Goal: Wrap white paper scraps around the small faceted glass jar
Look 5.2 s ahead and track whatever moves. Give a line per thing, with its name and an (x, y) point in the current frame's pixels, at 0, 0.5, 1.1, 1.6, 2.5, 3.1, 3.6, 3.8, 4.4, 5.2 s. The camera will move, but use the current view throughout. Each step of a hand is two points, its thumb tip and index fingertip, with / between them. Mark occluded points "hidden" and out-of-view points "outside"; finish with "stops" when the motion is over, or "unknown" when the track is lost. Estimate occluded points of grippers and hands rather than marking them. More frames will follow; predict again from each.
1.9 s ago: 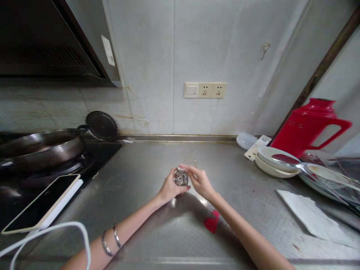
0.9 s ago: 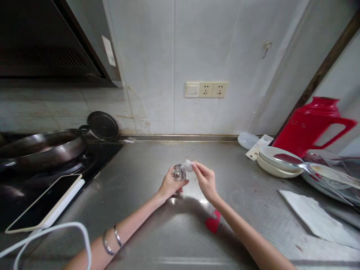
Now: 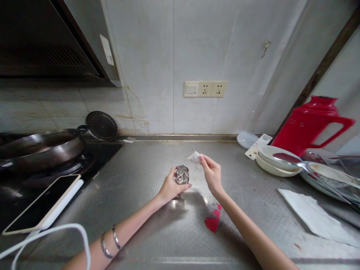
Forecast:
small white paper scrap: (195, 157) (183, 163) (184, 167) (189, 160) (184, 167) (181, 172) (175, 183) (190, 160) (181, 171) (183, 166)
left hand: (191, 185)/(183, 169) (189, 181)/(176, 163) (190, 189)/(181, 164) (192, 192)/(183, 167) (191, 193)/(184, 170) (190, 192)/(186, 172) (188, 187)/(179, 167) (190, 186)/(181, 168) (188, 179)/(179, 165) (192, 191)/(184, 174)
right hand: (198, 158)/(194, 157) (182, 177)/(180, 162) (185, 166)/(180, 170) (192, 163)/(189, 169) (188, 169)/(182, 170) (187, 172)/(178, 171) (183, 182)/(173, 183) (194, 165)/(187, 161) (186, 175)/(179, 172) (191, 170)/(182, 166)

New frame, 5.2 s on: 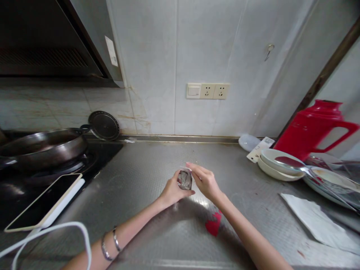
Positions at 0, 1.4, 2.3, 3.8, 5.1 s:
small white paper scrap: (185, 168) (176, 179) (184, 165) (187, 166) (182, 174)
left hand: (194, 193)/(186, 175) (190, 185)/(183, 176) (190, 185)/(183, 169) (189, 192)/(183, 169) (191, 193)/(185, 169)
right hand: (192, 172)/(184, 167) (186, 183)/(176, 177) (182, 181)/(180, 165) (192, 168)/(187, 166) (189, 175)/(182, 176)

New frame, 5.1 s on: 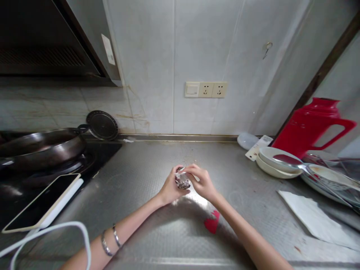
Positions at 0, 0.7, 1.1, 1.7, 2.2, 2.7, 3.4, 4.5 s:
small faceted glass jar: (182, 181) (179, 176) (179, 173) (177, 170) (177, 169) (178, 173) stops
small white paper scrap: (180, 173) (178, 167) (185, 165) (173, 178) (173, 176) (181, 165) (185, 162) (182, 163)
left hand: (189, 192)/(183, 168) (189, 183)/(180, 167) (188, 181)/(178, 167) (185, 182)/(178, 168) (186, 181)/(178, 168) (188, 178)/(178, 168) (190, 182)/(183, 171) (189, 187)/(181, 166)
right hand: (187, 173)/(180, 175) (189, 173)/(180, 169) (192, 170)/(184, 167) (184, 183)/(173, 179) (183, 183)/(172, 178) (189, 172)/(181, 167) (191, 165)/(187, 164) (180, 176)/(179, 164)

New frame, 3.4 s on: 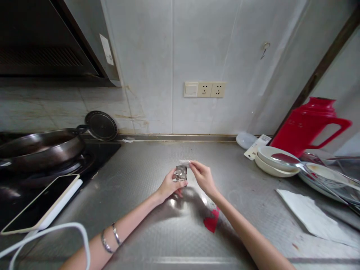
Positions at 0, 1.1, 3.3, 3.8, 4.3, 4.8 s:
small white paper scrap: (184, 162) (181, 163) (176, 176) (180, 167) (179, 169) (180, 172)
left hand: (189, 182)/(183, 170) (188, 186)/(180, 165) (188, 189)/(181, 171) (189, 185)/(178, 168) (191, 190)/(180, 171) (192, 190)/(181, 171)
right hand: (190, 165)/(186, 164) (179, 176)/(179, 164) (181, 183)/(175, 185) (185, 171)/(179, 171) stops

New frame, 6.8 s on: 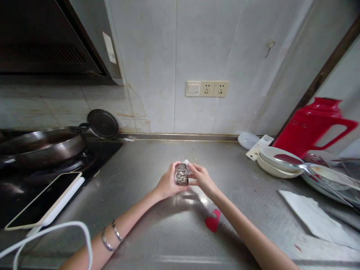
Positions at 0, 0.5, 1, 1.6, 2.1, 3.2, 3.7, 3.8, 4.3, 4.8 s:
small faceted glass jar: (181, 175) (183, 177) (181, 174) (184, 180) (183, 176) (182, 169) (182, 170) (182, 170) (177, 168) (175, 168)
small white paper scrap: (186, 163) (187, 162) (186, 167) (179, 173) (188, 163) (185, 164) (183, 166) (181, 167) (177, 173) (181, 171)
left hand: (190, 189)/(182, 163) (190, 192)/(183, 167) (190, 184)/(180, 165) (190, 189)/(185, 168) (189, 188)/(182, 166) (192, 177)/(190, 170) unknown
right hand: (187, 165)/(183, 167) (192, 164)/(188, 165) (190, 169)/(185, 169) (188, 175)/(179, 173) (192, 164)/(189, 164) (189, 168)/(185, 167) (188, 173)/(182, 168) (188, 175)/(181, 169) (188, 181)/(176, 175) (190, 178)/(180, 172)

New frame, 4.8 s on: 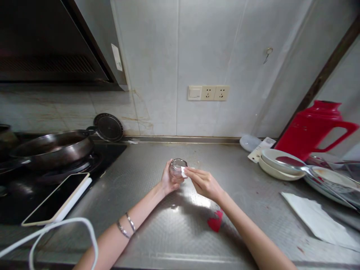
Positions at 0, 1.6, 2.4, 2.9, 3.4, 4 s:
small faceted glass jar: (178, 169) (184, 176) (179, 172) (183, 178) (188, 185) (187, 179)
small white paper scrap: (184, 172) (184, 172) (179, 176) (176, 180) (181, 174) (187, 167)
left hand: (172, 159)/(186, 169) (179, 166)/(191, 178) (174, 166)/(184, 169) unknown
right hand: (193, 178)/(183, 173) (197, 174)/(187, 173) (190, 183)/(178, 181) (187, 187)/(176, 182) (190, 182)/(181, 177) (197, 172)/(188, 169)

